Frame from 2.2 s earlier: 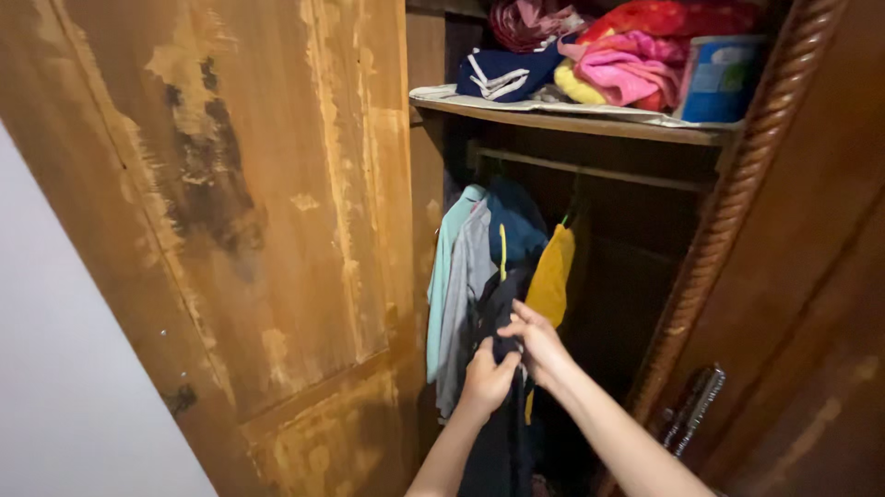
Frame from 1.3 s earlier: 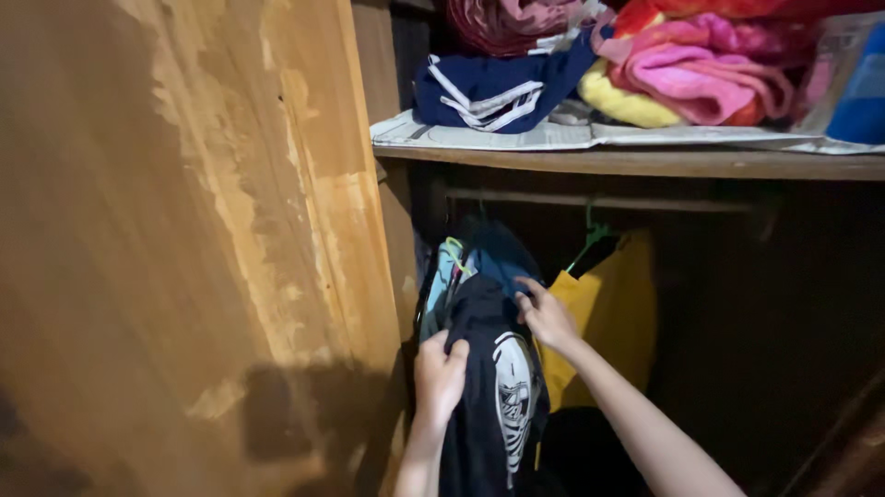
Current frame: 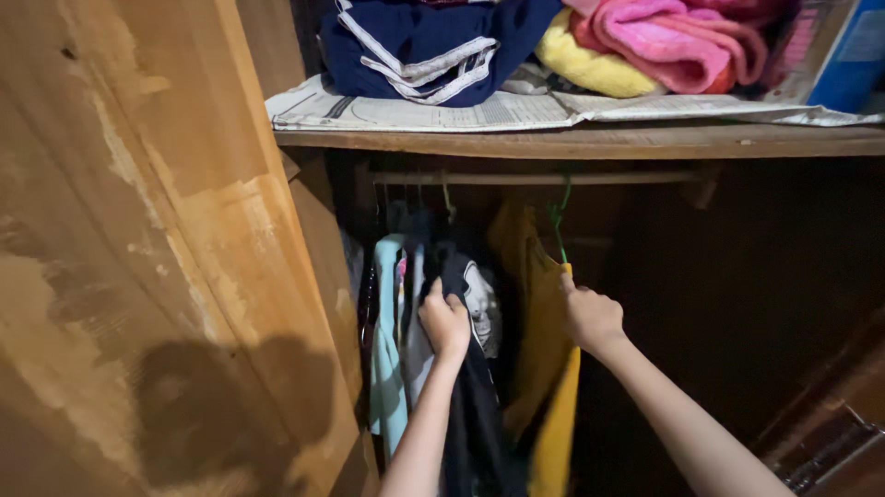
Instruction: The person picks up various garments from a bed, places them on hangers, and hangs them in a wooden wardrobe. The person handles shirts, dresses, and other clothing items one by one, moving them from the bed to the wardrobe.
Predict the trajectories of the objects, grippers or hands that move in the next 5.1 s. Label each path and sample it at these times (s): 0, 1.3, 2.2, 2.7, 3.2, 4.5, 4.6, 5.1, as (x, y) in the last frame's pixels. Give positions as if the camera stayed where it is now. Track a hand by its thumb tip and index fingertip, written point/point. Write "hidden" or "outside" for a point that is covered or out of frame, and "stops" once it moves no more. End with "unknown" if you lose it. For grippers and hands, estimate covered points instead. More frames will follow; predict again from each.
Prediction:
black shirt with white print: (472, 370) (456, 348) stops
mustard yellow shirt on green hanger: (548, 352) (587, 333) stops
left hand: (450, 295)/(441, 276) (579, 421)/(571, 399) outside outside outside unknown
right hand: (576, 318)/(569, 273) (598, 370)/(626, 322) unknown

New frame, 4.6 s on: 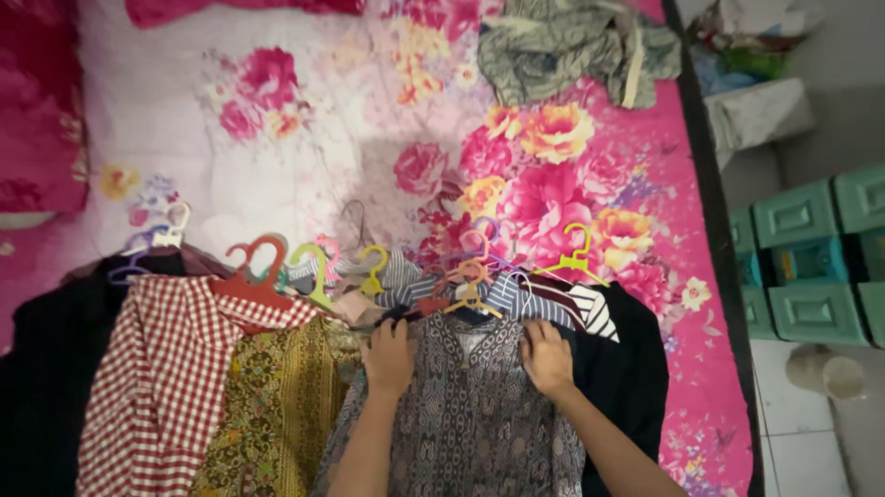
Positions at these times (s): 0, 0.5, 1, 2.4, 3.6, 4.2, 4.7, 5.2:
gray patterned blouse on yellow hanger: (467, 418) (460, 427) (435, 490) outside hidden hidden hidden hidden
left hand: (413, 345)/(402, 321) (396, 355)/(399, 331) outside unknown
right hand: (523, 342)/(525, 324) (514, 342)/(519, 325) (457, 411)/(461, 385) unknown

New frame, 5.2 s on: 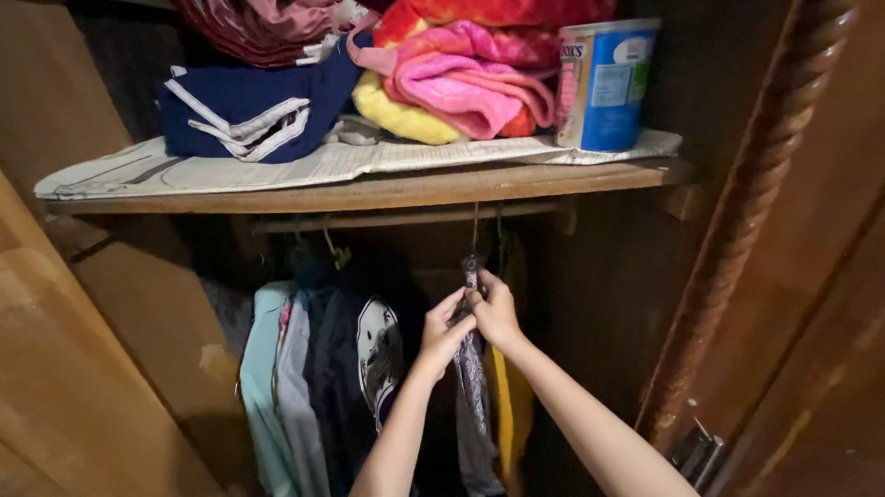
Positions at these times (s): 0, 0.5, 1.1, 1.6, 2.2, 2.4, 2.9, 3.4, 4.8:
mustard yellow shirt on green hanger: (512, 387) (512, 387) (507, 384) (413, 408) (423, 339) stops
gray patterned blouse on yellow hanger: (473, 393) (472, 401) (474, 397) (358, 391) (370, 371) (394, 376) stops
left hand: (475, 318)/(466, 288) (476, 315)/(469, 289) (472, 300)/(467, 296) (337, 308)/(330, 302) (365, 390)/(364, 395) (407, 460)/(393, 459) outside outside unknown
right hand: (471, 290)/(474, 272) (473, 287)/(473, 279) (495, 301)/(501, 294) (365, 297)/(371, 287) (358, 351)/(384, 309) (393, 423)/(397, 405) outside outside unknown

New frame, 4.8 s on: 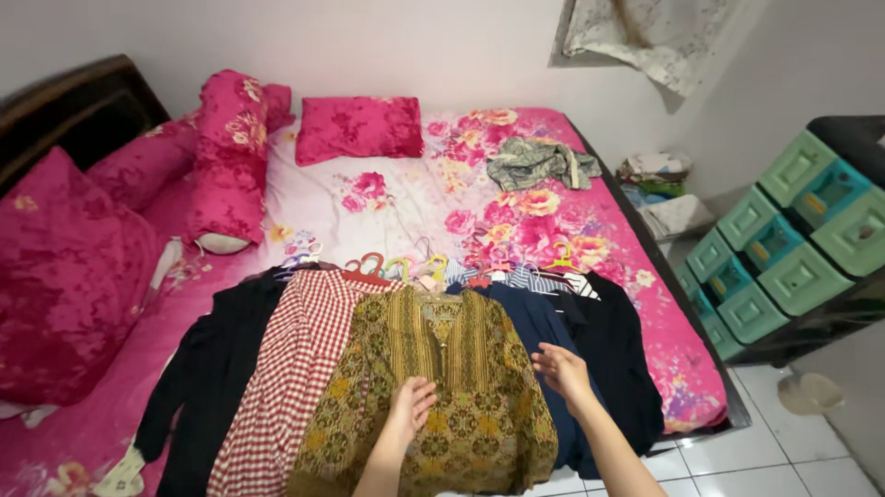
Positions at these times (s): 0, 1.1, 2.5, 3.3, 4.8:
olive-gold batik blouse on hanger: (440, 389) (461, 397) (454, 419) outside hidden
left hand: (417, 376)/(426, 375) (423, 320)/(414, 309) (389, 446)/(365, 439) outside unknown
right hand: (552, 351)/(541, 346) (484, 318)/(488, 313) (453, 358)/(437, 355) outside unknown

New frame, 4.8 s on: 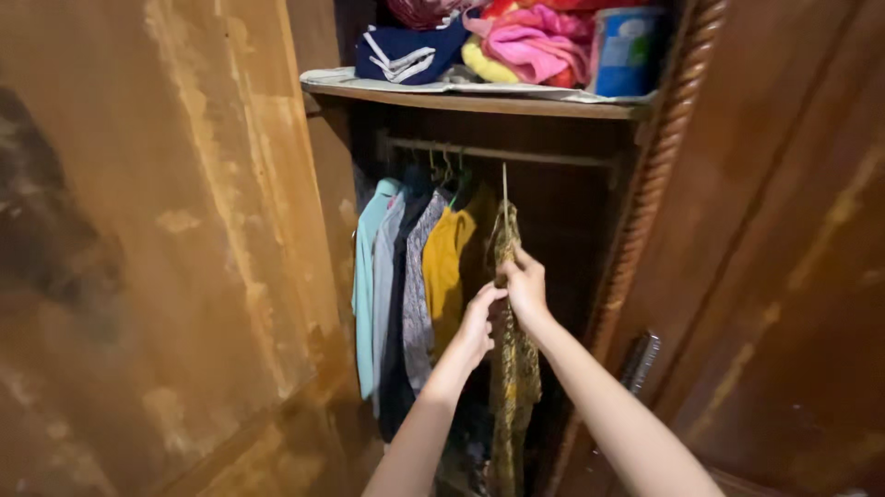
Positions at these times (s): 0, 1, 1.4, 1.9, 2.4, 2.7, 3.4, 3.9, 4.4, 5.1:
olive-gold batik blouse on hanger: (512, 352) (435, 289) (432, 281) (462, 253) stops
left hand: (502, 294)/(506, 284) (443, 273)/(448, 267) (437, 281)/(433, 290) (479, 421)/(468, 430) outside outside outside outside unknown
right hand: (505, 269)/(502, 246) (446, 216)/(461, 206) (429, 217)/(457, 204) (501, 414)/(497, 426) outside outside unknown

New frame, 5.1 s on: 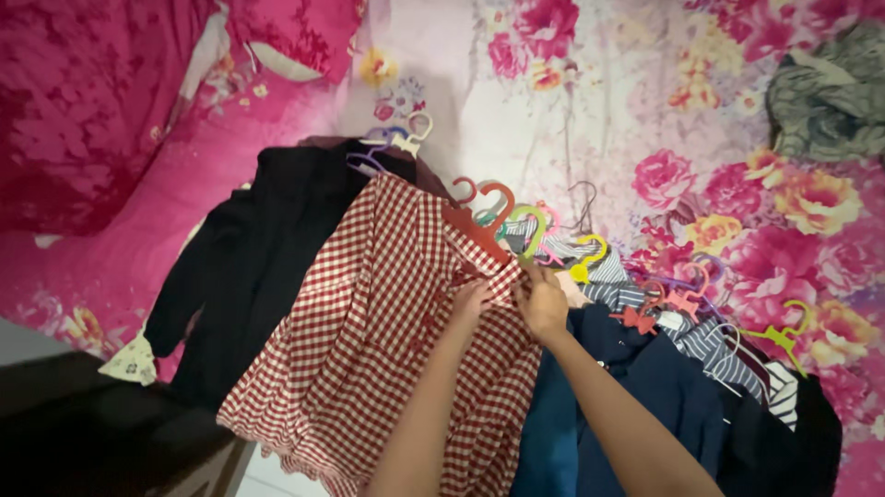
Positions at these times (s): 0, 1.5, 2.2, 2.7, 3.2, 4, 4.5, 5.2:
red-and-white checked dress on red hanger: (394, 345) (267, 480) outside outside outside outside outside outside
left hand: (485, 287)/(486, 286) outside outside outside outside outside unknown
right hand: (516, 287)/(524, 264) outside unknown

